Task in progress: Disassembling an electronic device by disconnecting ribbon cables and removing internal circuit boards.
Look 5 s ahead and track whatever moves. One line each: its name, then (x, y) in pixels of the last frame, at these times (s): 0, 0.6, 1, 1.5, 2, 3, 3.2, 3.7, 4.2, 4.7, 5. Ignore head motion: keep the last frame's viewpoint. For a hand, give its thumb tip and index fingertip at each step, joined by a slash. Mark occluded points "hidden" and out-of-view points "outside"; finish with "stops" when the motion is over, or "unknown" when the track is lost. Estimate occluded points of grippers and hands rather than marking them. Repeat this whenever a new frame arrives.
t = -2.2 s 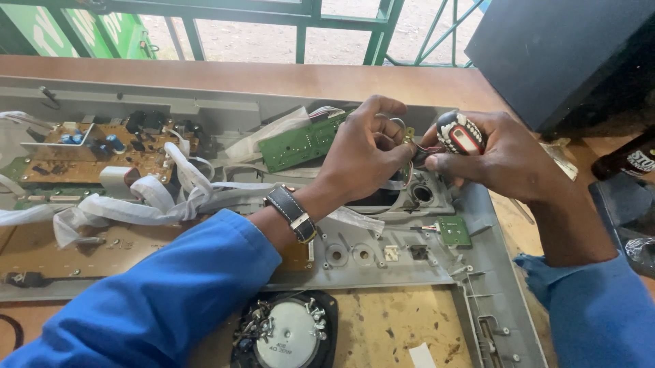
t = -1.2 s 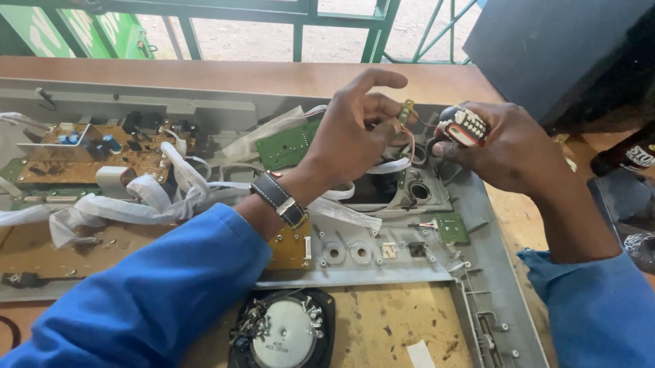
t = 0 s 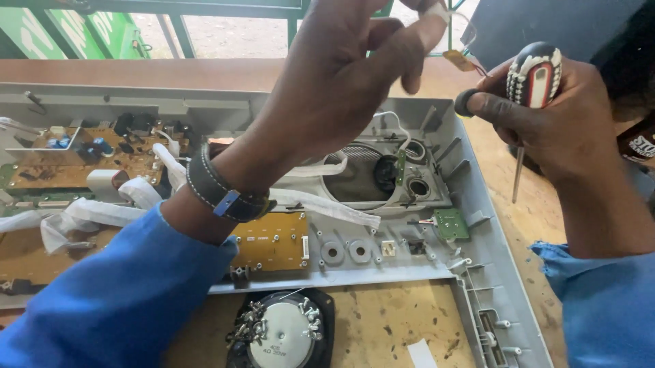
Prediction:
stars-and-stripes screwdriver: (532, 92) (562, 83) (476, 132) (432, 164) (439, 163) (393, 139) (214, 202) (63, 212) (82, 189) (159, 208) (167, 183)
white cable with small board and round tweeter: (438, 14) (403, 15) (411, 38) (411, 128) (378, 144) (329, 166) (329, 166) (329, 166) (255, 187) (283, 206) (293, 195)
twisted white wrapped ribbon cable: (90, 213) (90, 213) (90, 213) (90, 213) (90, 213) outside outside outside outside stops
left hand: (435, 41)/(433, 22) outside/(305, 25) (377, 27)/(384, 62) (403, 125)/(393, 135) (278, 156)/(285, 106) (164, 205)/(164, 215) (157, 220)/(169, 223) (149, 227)/(158, 231) (146, 221)/(167, 199) (149, 217)/(180, 181) (159, 215)/(178, 185)
right hand: (462, 101)/(482, 97) (503, 80)/(520, 85) (441, 157)/(458, 153) (428, 186)/(426, 179) (439, 184)/(434, 174) (382, 151)/(382, 142) (296, 198)/(293, 173) (208, 202)/(192, 176) (239, 196)/(234, 189) (280, 222)/(273, 212) (273, 202)/(280, 182)

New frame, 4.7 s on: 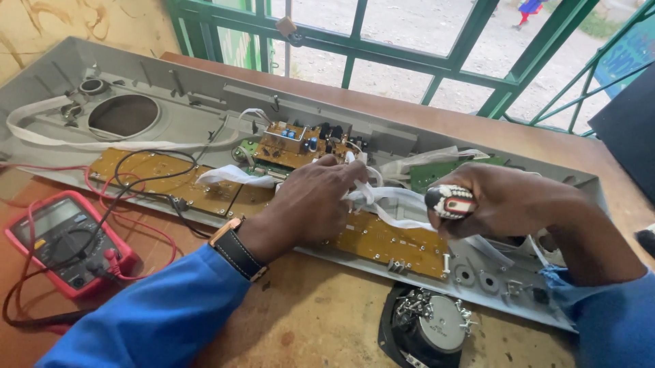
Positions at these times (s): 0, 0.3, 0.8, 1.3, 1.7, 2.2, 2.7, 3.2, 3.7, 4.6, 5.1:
stars-and-stripes screwdriver: (452, 202) (460, 189) (374, 150) (367, 151) (364, 150) (361, 151) (378, 173) stops
white cable with small board and round tweeter: (422, 225) (430, 219) (507, 207) stops
left hand: (343, 204)/(370, 184) (352, 205)/(368, 187) (348, 190)/(349, 185) (344, 183)/(342, 179) (343, 182)/(341, 173) (345, 184)/(345, 170) (345, 189)/(347, 174) (345, 190)/(343, 181) (344, 187)/(336, 153) stops
right hand: (445, 236)/(438, 227) (444, 220)/(443, 206) (359, 177)/(369, 167) (360, 182)/(365, 170) (357, 183)/(359, 170) (351, 176)/(353, 156) (368, 170)/(366, 160) (359, 166)/(352, 156) (337, 171)/(344, 161) stops

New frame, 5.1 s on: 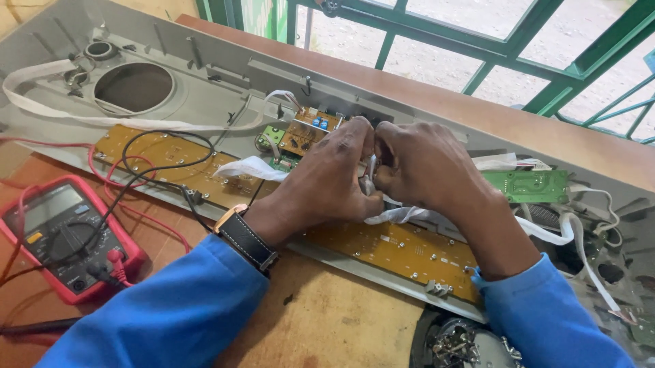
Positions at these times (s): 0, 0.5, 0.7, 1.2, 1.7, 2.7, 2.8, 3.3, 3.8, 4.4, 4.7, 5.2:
left hand: (385, 198)/(374, 152) (383, 196)/(380, 146) (382, 197)/(381, 147) (380, 191)/(384, 174) (379, 186)/(383, 174) (380, 196)/(382, 192) (377, 202)/(387, 182) (381, 215)/(399, 162) (391, 214)/(390, 167) (382, 217)/(389, 181) stops
right hand: (373, 175)/(384, 158) (392, 158)/(393, 148) (392, 164)/(392, 154) (395, 164)/(388, 152) (392, 153)/(391, 146) (402, 145)/(384, 153) (401, 146)/(384, 152) (402, 145)/(385, 150) (389, 158)/(385, 155) (421, 128)/(419, 128) (457, 136)/(460, 134) (587, 222)/(599, 216)

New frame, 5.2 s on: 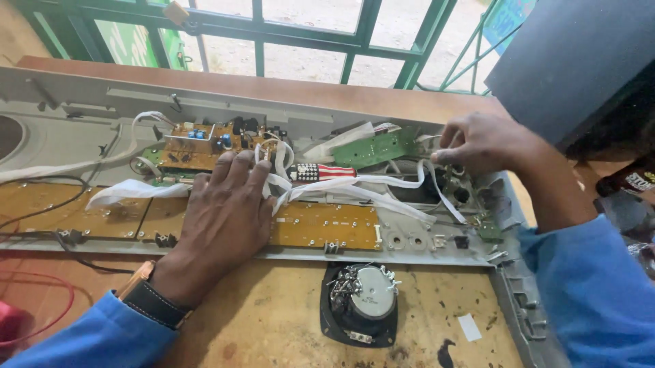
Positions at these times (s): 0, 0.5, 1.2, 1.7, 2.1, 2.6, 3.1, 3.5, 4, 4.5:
white cable with small board and round tweeter: (421, 176) (421, 176) (421, 176) (421, 176) (422, 178) (441, 150) (454, 95) (493, 61) (589, 96) (576, 133)
green circuit board with attached wires: (375, 148) (375, 148) (376, 143) (476, 122) (549, 95) (511, 166) (518, 159) (525, 152) stops
left hand: (272, 200)/(268, 168) (271, 203)/(270, 170) (331, 195)/(339, 172) (337, 188)/(346, 169) (338, 185)/(348, 171) (370, 156)/(349, 178) (399, 101)/(401, 117) (440, 86)/(463, 90) (486, 151)/(483, 87) (411, 190)/(413, 184)
right hand: (431, 158)/(442, 152) (449, 157)/(453, 151) (467, 134)/(468, 134) (568, 60)/(561, 69) outside (552, 180)/(558, 191) (465, 162)/(455, 166) (422, 168)/(414, 154) (553, 93)/(517, 117) (530, 118)/(530, 124)

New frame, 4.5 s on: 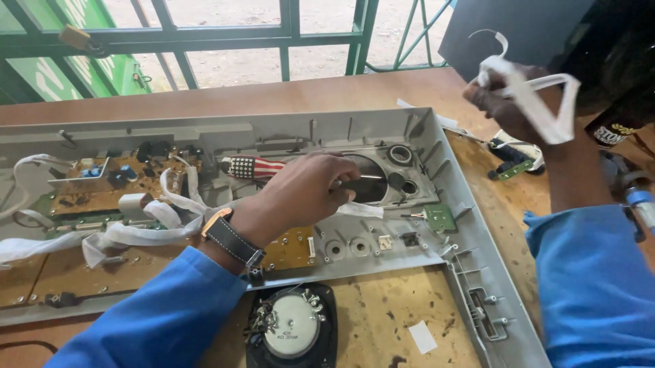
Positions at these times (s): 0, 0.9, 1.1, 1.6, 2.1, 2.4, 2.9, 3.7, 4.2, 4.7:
white cable with small board and round tweeter: (527, 97) (443, 103) stops
long white wrapped ribbon cable: (353, 210) (353, 210) (353, 210) (353, 210) (353, 210) (353, 210) (353, 210) (260, 207) (217, 218) (212, 192)
twisted white wrapped ribbon cable: (113, 234) (113, 234) (113, 234) (113, 234) (113, 234) (113, 234) (113, 234) (113, 234) (18, 253) (18, 248)
left hand: (350, 192)/(352, 184) (390, 176)/(399, 184) (394, 172)/(406, 184) (388, 179)/(414, 187) (395, 186)/(407, 188) (396, 188)/(412, 192) (383, 164)/(398, 160) (212, 232)/(224, 207) (128, 244)/(144, 192) (123, 222)/(135, 193)
right hand: (475, 89)/(477, 95) (478, 134)/(473, 116) (472, 134)/(472, 118) (470, 134)/(471, 119) (469, 135)/(471, 121) (469, 136)/(470, 122) (468, 133)/(471, 118) (363, 134)/(354, 124) (262, 197)/(264, 181) (249, 195)/(248, 186)

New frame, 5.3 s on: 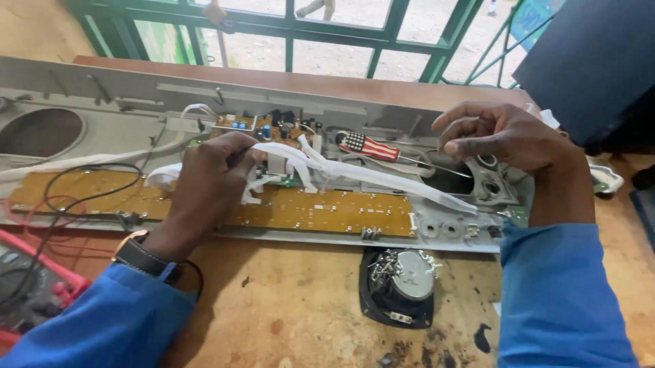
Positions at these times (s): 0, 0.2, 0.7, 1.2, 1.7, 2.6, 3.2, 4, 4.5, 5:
long white wrapped ribbon cable: (348, 171) (352, 173) (366, 170) (363, 179) (368, 179) (446, 195) stops
twisted white wrapped ribbon cable: (266, 149) (270, 150) (255, 155) (261, 159) (262, 165) (281, 173) (289, 159) (288, 192) (293, 159) (297, 155)
left hand: (261, 154)/(266, 154) (261, 153)/(265, 150) (260, 155)/(259, 154) (268, 162)/(270, 152) (278, 168)/(282, 153) (242, 159)/(250, 142) (244, 187)/(253, 188) (239, 205)/(245, 206) (263, 200)/(255, 202) (269, 177)/(271, 180)
right hand: (452, 155)/(434, 134) (467, 165)/(453, 144) (409, 182)/(411, 189) (409, 174)/(406, 174) (408, 179)/(409, 176) (316, 182)/(312, 156) (308, 155)/(302, 148) (304, 201)/(293, 199) (286, 147)/(284, 149) (285, 146)/(288, 153)

